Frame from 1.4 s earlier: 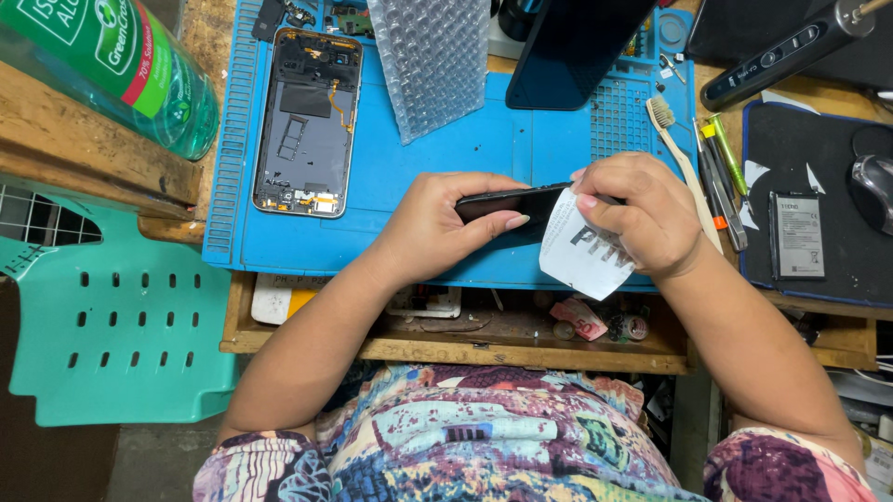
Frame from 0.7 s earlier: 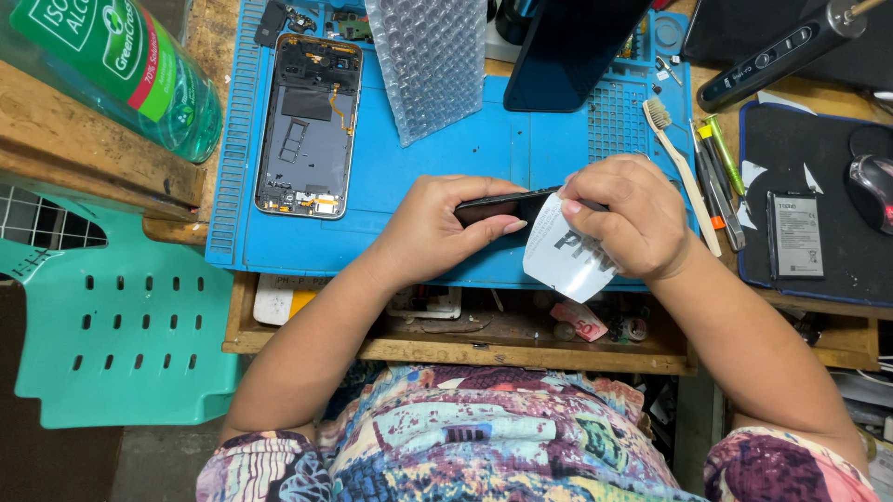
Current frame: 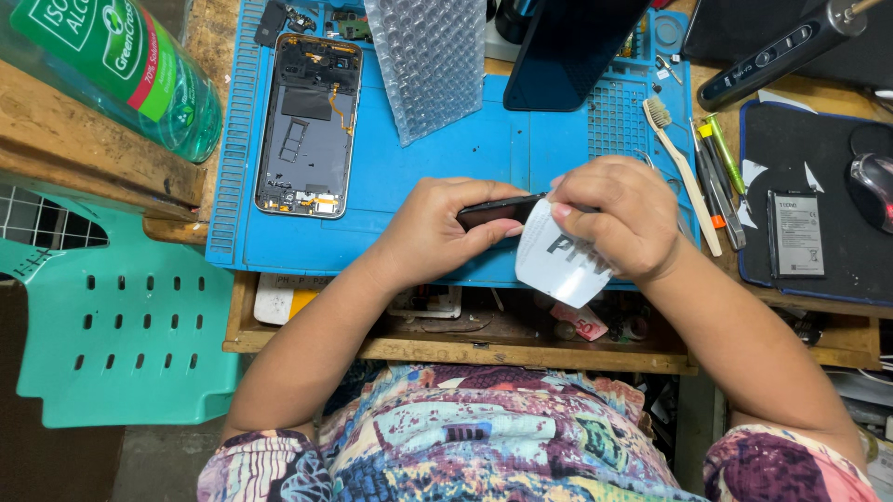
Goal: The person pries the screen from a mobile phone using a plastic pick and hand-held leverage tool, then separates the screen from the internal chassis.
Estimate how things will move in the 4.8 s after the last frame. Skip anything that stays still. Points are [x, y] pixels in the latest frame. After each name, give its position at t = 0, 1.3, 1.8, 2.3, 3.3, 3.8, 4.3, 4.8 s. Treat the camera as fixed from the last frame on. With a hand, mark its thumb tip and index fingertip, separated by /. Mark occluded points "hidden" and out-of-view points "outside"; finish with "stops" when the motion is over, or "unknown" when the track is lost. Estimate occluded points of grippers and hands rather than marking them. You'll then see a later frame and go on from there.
white plastic pry card: [562, 255] [584, 275] [575, 275] [563, 277] [546, 274] [550, 246] [555, 250] [558, 248]
right hand: [550, 216]/[567, 211] [560, 239]/[572, 228] [547, 231]/[565, 227] [528, 234]/[548, 232] [546, 289]/[531, 237] [544, 244]/[530, 214] [546, 252]/[532, 217] [532, 232]/[530, 209]

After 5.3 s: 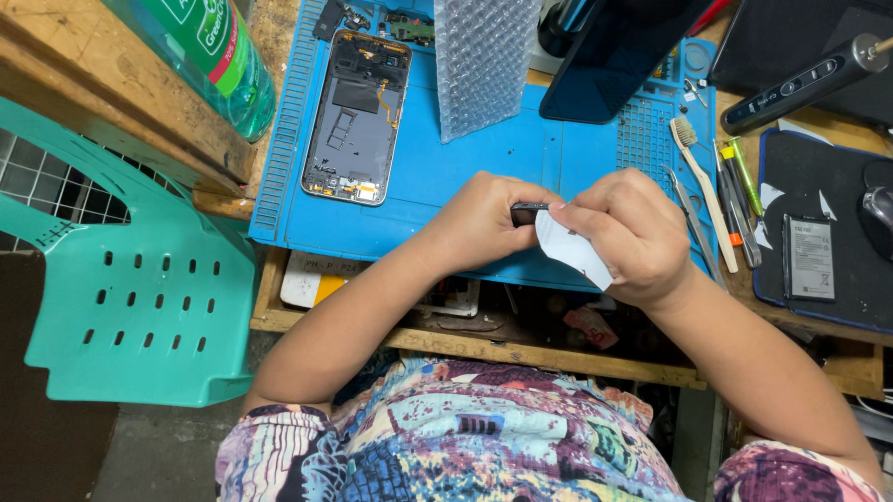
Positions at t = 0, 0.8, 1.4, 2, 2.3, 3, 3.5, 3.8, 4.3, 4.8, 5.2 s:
black phone screen and chassis assembly: [536, 211] [522, 209] [581, 216] [591, 218] [588, 217] [582, 195] [578, 187] [571, 185] [574, 184] [571, 183] [545, 189]
white plastic pry card: [573, 248] [559, 215] [623, 198] [662, 202] [664, 198] [659, 206] [668, 181] [649, 175] [643, 172] [649, 173] [557, 179]
left hand: [546, 230]/[564, 211] [553, 229]/[559, 148] [558, 223]/[571, 193] [557, 226]/[568, 197] [556, 224]/[569, 196] [550, 203]/[559, 184] [543, 188]/[542, 172] stops
right hand: [552, 229]/[558, 206] [562, 217]/[528, 187] [642, 210]/[598, 196] [690, 212]/[643, 192] [690, 206]/[627, 182] [664, 221]/[653, 154] [692, 206]/[692, 157] [642, 185]/[634, 170] [667, 186]/[637, 169] [655, 177]/[636, 160] [577, 182]/[560, 169]

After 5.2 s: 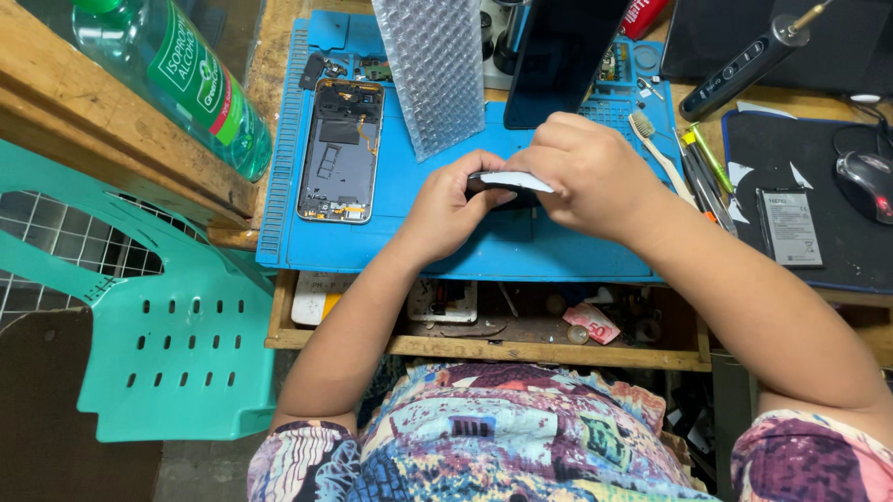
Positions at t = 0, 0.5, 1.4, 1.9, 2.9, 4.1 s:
black phone screen and chassis assembly: [516, 195] [513, 195] [553, 155] [554, 193] [560, 184] [564, 179]
white plastic pry card: [516, 181] [515, 174] [663, 138] [656, 179] [660, 167] [665, 150]
left hand: [508, 193]/[510, 176] [521, 190]/[489, 120] [510, 115]/[601, 108] [507, 159]/[596, 163] [502, 153]/[603, 148] [502, 165]/[596, 144]
right hand: [536, 183]/[515, 172] [519, 182]/[502, 166] [615, 139]/[629, 129] [661, 206]/[659, 81] [691, 140]/[704, 142] [831, 307]/[870, 302]

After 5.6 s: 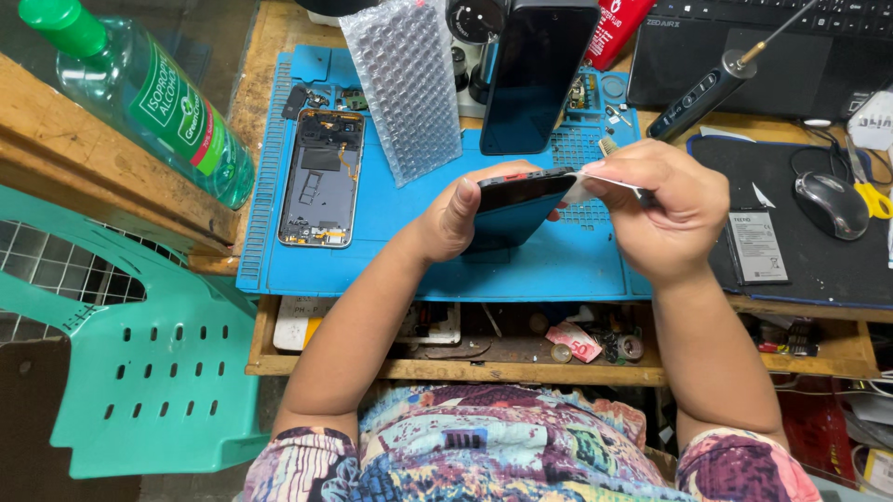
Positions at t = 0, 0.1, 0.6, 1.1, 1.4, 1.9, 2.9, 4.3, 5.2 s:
black phone screen and chassis assembly: [516, 209] [516, 208] [514, 209] [513, 211] [510, 208] [506, 208] [531, 200] [550, 221] [553, 225]
white plastic pry card: [603, 184] [600, 183] [596, 189] [586, 198] [577, 189] [561, 185] [602, 209] [628, 226] [684, 226]
left hand: [461, 187]/[556, 185] [458, 187]/[557, 181] [457, 184]/[555, 188] [464, 190]/[558, 196] [459, 184]/[554, 186] [460, 183]/[553, 188] [482, 222]/[563, 192] [513, 256]/[576, 202] [521, 267]/[579, 204]
right hand: [588, 177]/[595, 172] [591, 174]/[591, 170] [618, 187]/[589, 172] [612, 190]/[578, 179] [593, 174]/[568, 172] [591, 168]/[553, 170] [577, 218]/[580, 185] [606, 228]/[608, 208] [678, 228]/[673, 207]

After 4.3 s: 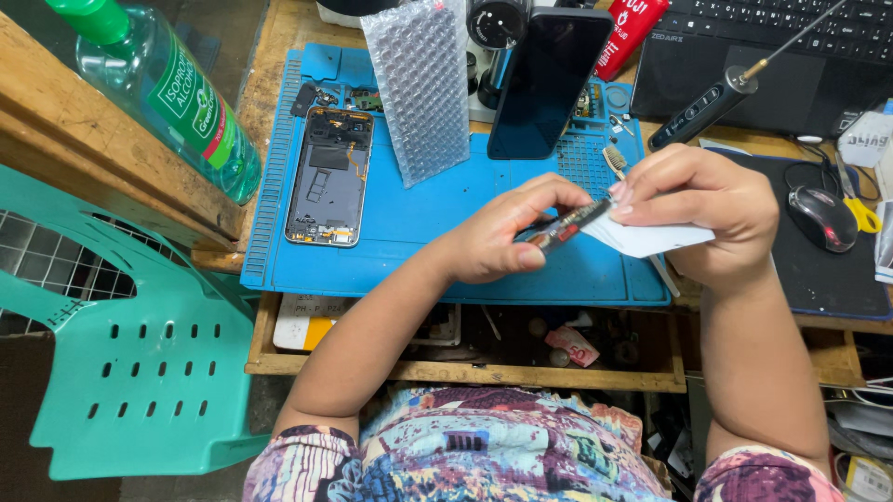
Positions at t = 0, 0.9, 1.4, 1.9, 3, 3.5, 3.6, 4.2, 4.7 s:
black phone screen and chassis assembly: [565, 227] [568, 231] [568, 232] [564, 230] [569, 196] [523, 230] [523, 231] [519, 237] [523, 242]
white plastic pry card: [645, 234] [700, 235] [666, 246] [646, 255] [624, 215] [644, 216] [645, 222] [636, 238] [639, 250]
left hand: [532, 260]/[587, 209] [539, 271]/[590, 212] [535, 270]/[590, 211] [534, 265]/[590, 212] [549, 199]/[512, 231] [603, 181]/[518, 212] [584, 165]/[523, 200] [493, 248]/[501, 221] [498, 265]/[508, 232]
right hand: [623, 235]/[625, 216] [695, 237]/[689, 217] [647, 254]/[652, 226] [639, 258]/[628, 231] [584, 227]/[596, 202] [609, 211]/[628, 208] [609, 219]/[629, 216] [610, 249]/[621, 229] [618, 247]/[625, 237]

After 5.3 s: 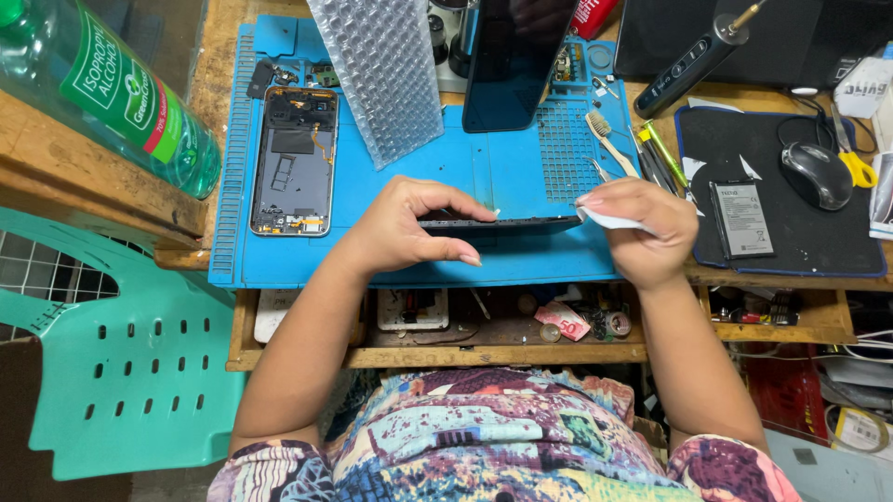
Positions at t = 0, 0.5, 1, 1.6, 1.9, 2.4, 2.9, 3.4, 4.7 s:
white plastic pry card: [615, 219] [622, 213] [614, 212] [604, 242] [620, 260] [622, 252] [627, 241] [619, 187] [617, 189]
left hand: [473, 264]/[486, 219] [475, 244]/[483, 205] [475, 257]/[481, 212] [470, 243]/[478, 226] [478, 233]/[482, 226] [478, 227]/[486, 220] [476, 219]/[486, 212] [470, 200]/[479, 187] [468, 200]/[479, 188]
right hand: [591, 206]/[593, 208] [586, 201]/[597, 200] [584, 203]/[587, 200] [582, 241]/[577, 208] [647, 280]/[601, 211] [585, 235]/[569, 227] [709, 191]/[693, 190] [887, 282]/[879, 290] outside

